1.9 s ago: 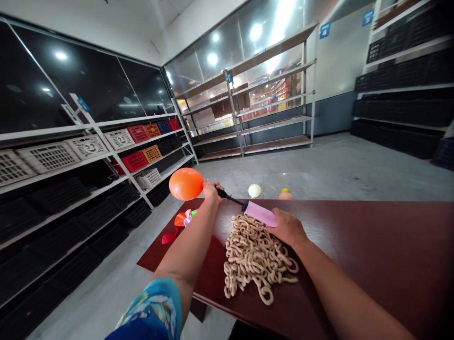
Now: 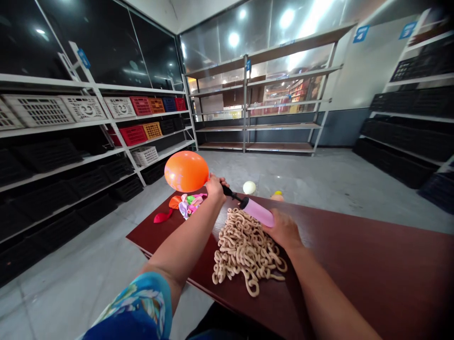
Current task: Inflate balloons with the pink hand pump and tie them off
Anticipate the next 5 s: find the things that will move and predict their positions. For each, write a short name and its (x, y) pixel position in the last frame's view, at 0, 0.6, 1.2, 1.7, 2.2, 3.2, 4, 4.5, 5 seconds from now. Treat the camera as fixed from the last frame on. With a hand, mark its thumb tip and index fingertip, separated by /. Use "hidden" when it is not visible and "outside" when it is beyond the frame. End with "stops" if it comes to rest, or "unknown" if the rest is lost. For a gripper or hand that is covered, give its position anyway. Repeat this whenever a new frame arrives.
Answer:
orange printed balloon: (187, 172) (174, 173) (184, 174) (191, 175) (187, 169) (179, 156) (185, 172) (197, 184) (196, 186)
pink hand pump: (256, 211) (269, 208) (264, 209) stops
left hand: (213, 172)/(217, 178) (203, 169)/(208, 174) unknown
right hand: (265, 223)/(270, 216) (284, 218)/(286, 209) (274, 218)/(280, 212) (277, 219)/(281, 215) (277, 219)/(280, 212) (278, 219)/(282, 213) (275, 221)/(279, 214) stops

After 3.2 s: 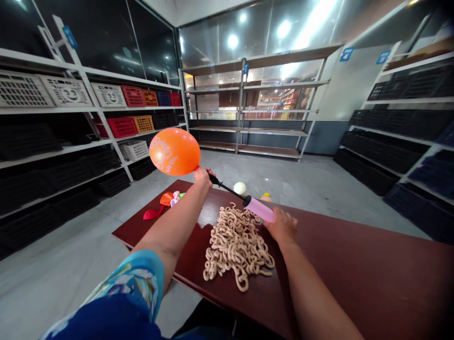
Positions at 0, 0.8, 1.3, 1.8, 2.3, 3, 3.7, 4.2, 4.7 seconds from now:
orange printed balloon: (175, 152) (180, 169) (192, 182) (190, 183) (189, 185) (195, 190) (223, 168) (244, 176) (281, 184)
pink hand pump: (258, 208) (255, 210) (255, 211) (255, 210) (253, 210) (266, 230) (321, 267) (280, 249) (280, 249)
left hand: (204, 166)/(205, 169) (210, 171)/(212, 174) (219, 178)/(221, 182) unknown
right hand: (268, 218)/(272, 213) (265, 220)/(269, 214) (264, 222)/(270, 216) (264, 220)/(268, 214) (258, 221)/(267, 215) (245, 219)/(245, 213) (280, 228)/(288, 231) (250, 217)/(249, 211) (257, 213)/(251, 203)

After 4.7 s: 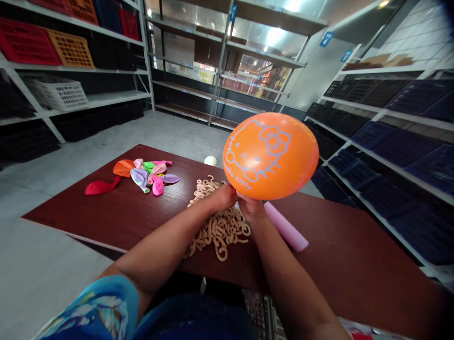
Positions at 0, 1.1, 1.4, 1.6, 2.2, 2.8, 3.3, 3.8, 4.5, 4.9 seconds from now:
orange printed balloon: (270, 157) (224, 121) (189, 139) (202, 132) (248, 145) (242, 155) (242, 147) (240, 157) (235, 158) (245, 161)
beige elastic tie: hidden hidden (218, 218) (232, 204) (233, 194) (234, 191) (230, 195) (231, 192) (235, 193) (243, 188)
right hand: (241, 186)/(233, 176) (221, 216)/(218, 212) (224, 214)/(223, 212) (240, 193)/(240, 193) (244, 186)/(245, 186) (245, 185)/(248, 184) (244, 186)/(247, 181) (256, 182)/(260, 179) (268, 184)/(272, 179) (292, 182)/(294, 179)

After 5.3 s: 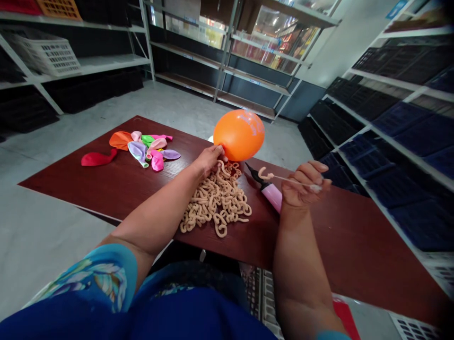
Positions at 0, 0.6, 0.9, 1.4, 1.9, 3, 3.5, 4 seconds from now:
orange printed balloon: (239, 135) (211, 122) (224, 123) (216, 120) (225, 129) (232, 106) (243, 132) (243, 134)
pink hand pump: (272, 195) (272, 195) (272, 195) (279, 199) (256, 207) stops
beige elastic tie: (265, 175) hidden hidden hidden hidden (246, 152) (235, 162) (237, 161)
left hand: (224, 146)/(223, 154) (215, 140)/(216, 147) (217, 138)/(218, 145) (217, 139)/(218, 146) (220, 140)/(219, 147) (229, 144)/(229, 152) (236, 151)/(235, 162) (236, 155)/(235, 161)
right hand: (321, 176)/(323, 171) (262, 198)/(259, 189) (251, 163)/(248, 163) (264, 190)/(271, 183) (251, 176)/(255, 172) (255, 150)/(253, 146) (238, 164)/(235, 164) (239, 163)/(240, 161)

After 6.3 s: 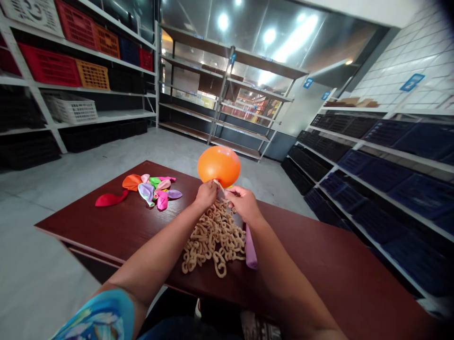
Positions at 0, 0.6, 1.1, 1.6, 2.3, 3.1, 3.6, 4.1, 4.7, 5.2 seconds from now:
orange printed balloon: hidden (228, 171) (227, 163) (224, 161) (221, 163) (216, 173) (219, 164) (224, 158) hidden hidden
beige elastic tie: (221, 188) (223, 192) (226, 193) (226, 191) (224, 193) (234, 198) (222, 185) (215, 177) hidden hidden
right hand: (226, 193)/(224, 193) (224, 193)/(225, 192) (228, 193)/(229, 195) (229, 191)/(230, 192) (227, 192)/(227, 191) (238, 187)/(237, 190) (240, 185)/(239, 185) (245, 183)/(246, 180) (252, 185)/(252, 182) (256, 203)/(260, 209)

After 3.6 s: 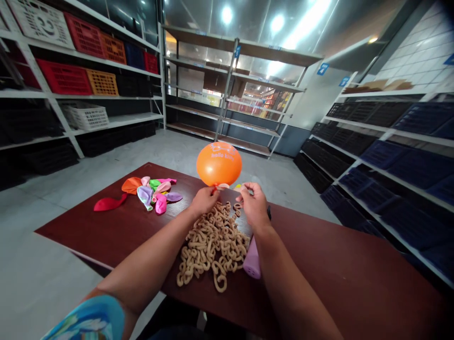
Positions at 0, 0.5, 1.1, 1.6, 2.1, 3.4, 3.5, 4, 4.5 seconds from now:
orange printed balloon: (219, 164) (225, 157) hidden hidden hidden hidden hidden hidden hidden
pink hand pump: (253, 257) (253, 257) (253, 257) (260, 250) (254, 246) (230, 219) stops
beige elastic tie: (223, 187) (217, 178) hidden hidden hidden hidden hidden hidden hidden
pale pink balloon: (163, 187) (163, 187) (163, 187) (163, 187) hidden (188, 177) (190, 177) (198, 183) (199, 185)
left hand: (221, 191)/(219, 199) (227, 180)/(216, 177) (160, 190)/(162, 188) unknown
right hand: (241, 187)/(242, 187) (247, 185)/(249, 181) (254, 187)/(255, 183) (261, 206)/(266, 213) (248, 231)/(265, 224) (236, 231)/(231, 206) (236, 231)/(231, 206) stops

